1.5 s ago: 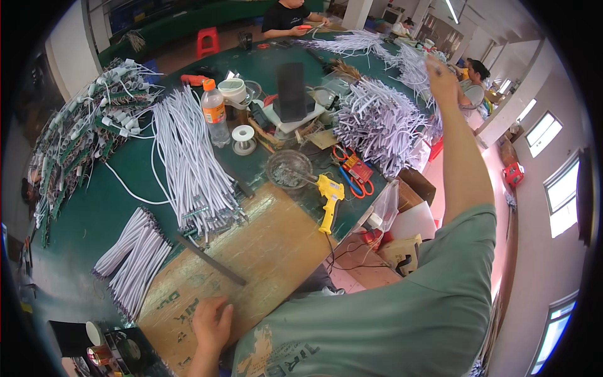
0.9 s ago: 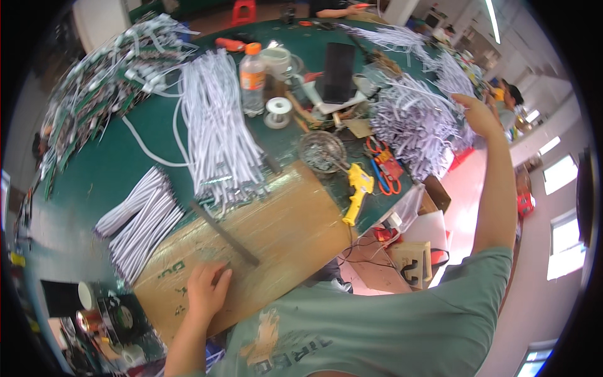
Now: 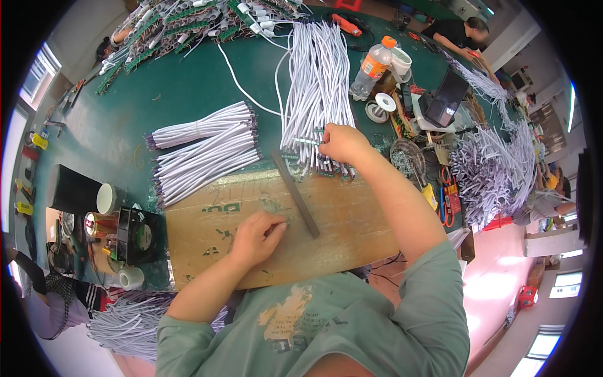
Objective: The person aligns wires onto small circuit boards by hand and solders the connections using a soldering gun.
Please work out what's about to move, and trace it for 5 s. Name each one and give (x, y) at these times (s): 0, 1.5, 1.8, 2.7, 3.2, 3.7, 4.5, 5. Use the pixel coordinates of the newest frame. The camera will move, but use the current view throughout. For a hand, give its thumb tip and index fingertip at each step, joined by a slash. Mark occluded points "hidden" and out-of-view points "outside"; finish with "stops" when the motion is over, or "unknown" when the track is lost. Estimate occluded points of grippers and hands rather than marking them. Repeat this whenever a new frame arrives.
short white wire: hidden hidden (215, 204) (244, 240) (247, 240) (250, 240) (251, 240) (250, 247)
left hand: (283, 226)/(283, 221) (250, 167)/(246, 166) (266, 190)/(264, 186) (301, 238)/(299, 232) (303, 237)/(301, 231) (306, 237)/(303, 231) stops
right hand: (326, 148)/(329, 143) (313, 217)/(312, 209) (313, 217)/(313, 208) (315, 217)/(314, 210) stops

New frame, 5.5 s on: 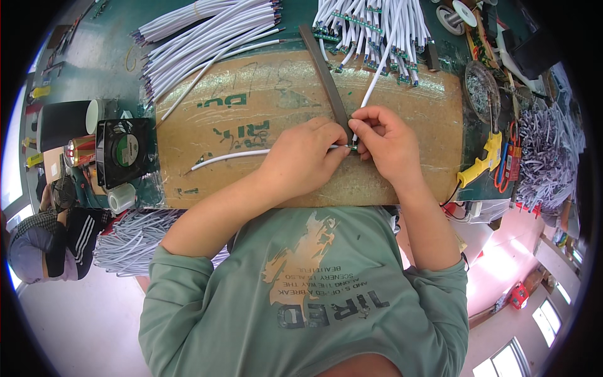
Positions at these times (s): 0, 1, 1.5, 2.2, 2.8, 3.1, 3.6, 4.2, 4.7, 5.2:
yellow soldering gun: (493, 151) (493, 150) (520, 181) (436, 214) (452, 198) (449, 199) (451, 204) (453, 187) (454, 194) (428, 218)
short white wire: (260, 152) (278, 141) (276, 140) (262, 149) (281, 136) (286, 133) (274, 138) (274, 142) (274, 142) (252, 152)
left hand: (343, 152)/(338, 143) (352, 145)/(348, 141) (353, 148)/(349, 142) (347, 152)/(342, 143) (357, 148)/(354, 143) (360, 148)/(359, 143) (345, 144)/(342, 136) (144, 247)/(130, 254) (126, 201)/(109, 202) (334, 155)/(336, 139)
right hand: (353, 124)/(353, 119) (476, 157)/(477, 177) (495, 194)/(491, 187) (419, 236)/(418, 212) (441, 214)/(434, 180) (437, 214)/(433, 180) (436, 218)/(431, 189) (439, 208)/(430, 174) (439, 210)/(433, 183) (407, 235)/(412, 217)

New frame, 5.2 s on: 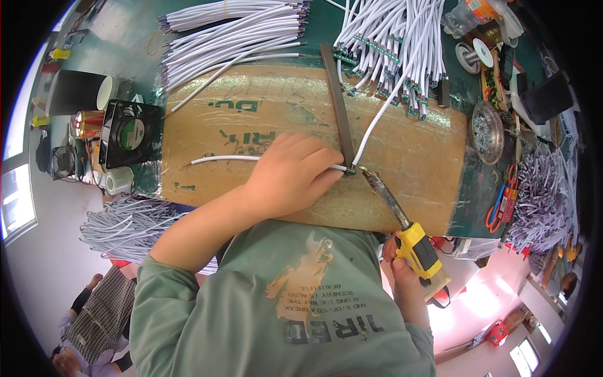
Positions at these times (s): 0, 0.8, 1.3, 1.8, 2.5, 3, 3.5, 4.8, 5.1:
yellow soldering gun: (415, 248) (417, 244) (417, 244) (417, 243) (419, 245) (452, 240) (499, 188) (490, 188) (490, 188)
long white cable with circuit board: (376, 120) (376, 120) (376, 120) (376, 120) (376, 120) (376, 120) (376, 120) (415, 163) (414, 168)
short white wire: (253, 158) (256, 159) (256, 157) (257, 157) (258, 156) (272, 154) (256, 158) (236, 178) (243, 169)
right hand: (391, 262)/(399, 245) (395, 263)/(397, 245) (394, 262)/(395, 242) (394, 262)/(396, 243) (398, 263)/(397, 236) (440, 253)/(432, 223) (498, 200)/(488, 191) (357, 190)/(359, 172) (358, 182)/(362, 168)

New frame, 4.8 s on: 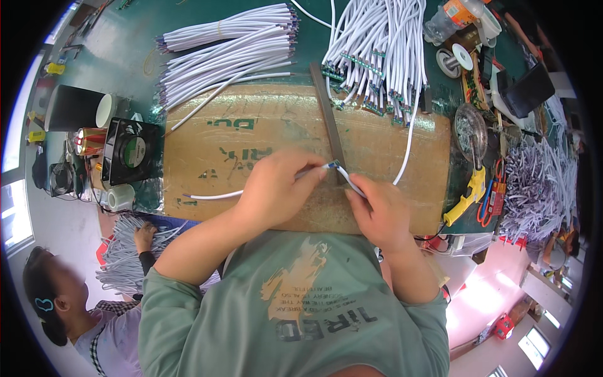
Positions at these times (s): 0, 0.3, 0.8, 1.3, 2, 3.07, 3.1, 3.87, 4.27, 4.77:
yellow soldering gun: (476, 186) (476, 186) (476, 186) (476, 186) (487, 206) (412, 221) (412, 221) (413, 220) (419, 219) (470, 199)
long white cable with circuit board: (403, 168) (403, 172) (402, 174) (394, 190) (401, 177) (406, 173) (406, 174) (405, 171) (405, 170) (398, 183)
short white wire: (236, 193) (245, 184) (249, 184) (244, 184) (252, 186) (253, 185) (253, 185) (252, 185) (252, 185) (246, 186)
left hand: (321, 174)/(320, 165) (323, 168)/(321, 160) (329, 164)/(325, 157) (324, 162)/(320, 158) (331, 162)/(326, 161) stops
right hand: (351, 197)/(352, 180) (351, 190)/(354, 177) (348, 195)/(352, 181) (467, 197)/(475, 202) (462, 216)/(478, 196) (394, 248)/(391, 229) (393, 249)/(391, 228) (393, 248)/(392, 224) (402, 249)/(397, 213) (467, 220)/(446, 190)

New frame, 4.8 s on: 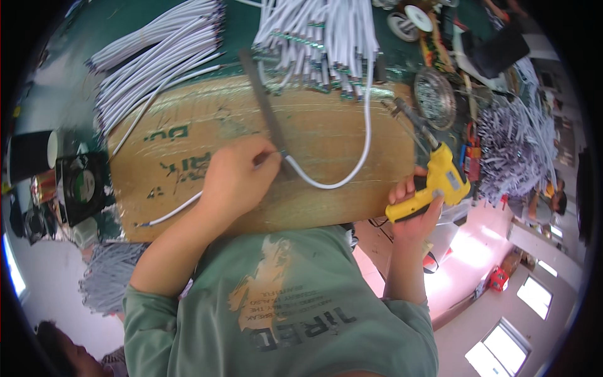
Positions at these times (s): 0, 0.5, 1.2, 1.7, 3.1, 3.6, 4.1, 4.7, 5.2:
yellow soldering gun: (444, 175) (457, 154) (451, 154) stops
long white cable with circuit board: (359, 167) (359, 163) (353, 163) (370, 157) (298, 94) (291, 111) stops
short white wire: (195, 198) (198, 199) (195, 203) (214, 236) (423, 137) (382, 164) (376, 161) (377, 162) (373, 164)
left hand: (275, 158)/(270, 155) (281, 160)/(275, 154) (291, 180)/(289, 168) (324, 285)/(339, 257) (309, 37)/(284, 17) (270, 56)/(256, 40) (210, 81)/(204, 69) (212, 62)/(209, 57) (204, 72)/(207, 63)
right hand: (443, 197)/(415, 165) (455, 168)/(444, 164) (445, 174)/(448, 173) (372, 157)/(355, 144) (360, 154)/(354, 143) (312, 173)/(310, 162) (313, 168)/(305, 161) (311, 171)/(312, 158) (307, 167)/(308, 159)

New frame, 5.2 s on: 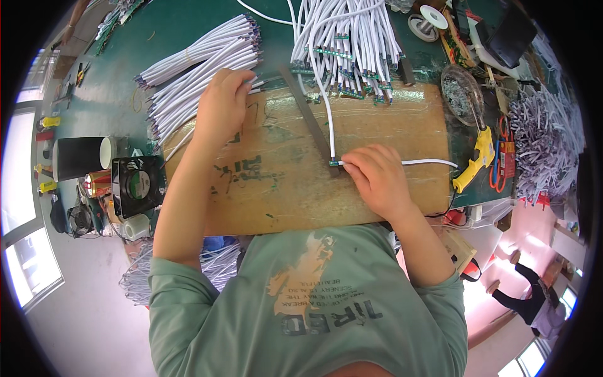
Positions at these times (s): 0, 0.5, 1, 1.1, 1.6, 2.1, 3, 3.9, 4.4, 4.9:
short white wire: (407, 162) (402, 160) (402, 161) (402, 161) (404, 163) (405, 163) (407, 163) (415, 164) (440, 174) (440, 174)
short white wire: (190, 135) (242, 177) (250, 178) (250, 178) (254, 174) (254, 171) (258, 170) (261, 166) (253, 159) (251, 157)
left hand: (249, 86)/(250, 78) (309, 174)/(310, 166) (316, 176)/(315, 168) (317, 176)/(317, 169) (319, 176)/(319, 170) (320, 175)/(318, 168) (321, 176)/(321, 169) (327, 179)/(325, 172) (318, 175)/(318, 171) (317, 175)/(315, 170)
right hand: (348, 167)/(348, 160) (345, 176)/(343, 167) (346, 178)/(345, 168) (346, 178)/(345, 168) (346, 178)/(346, 171) (347, 179)/(345, 169) (349, 179)/(346, 172) (348, 180)/(346, 171) (419, 160)/(431, 148) (461, 163)/(470, 176)

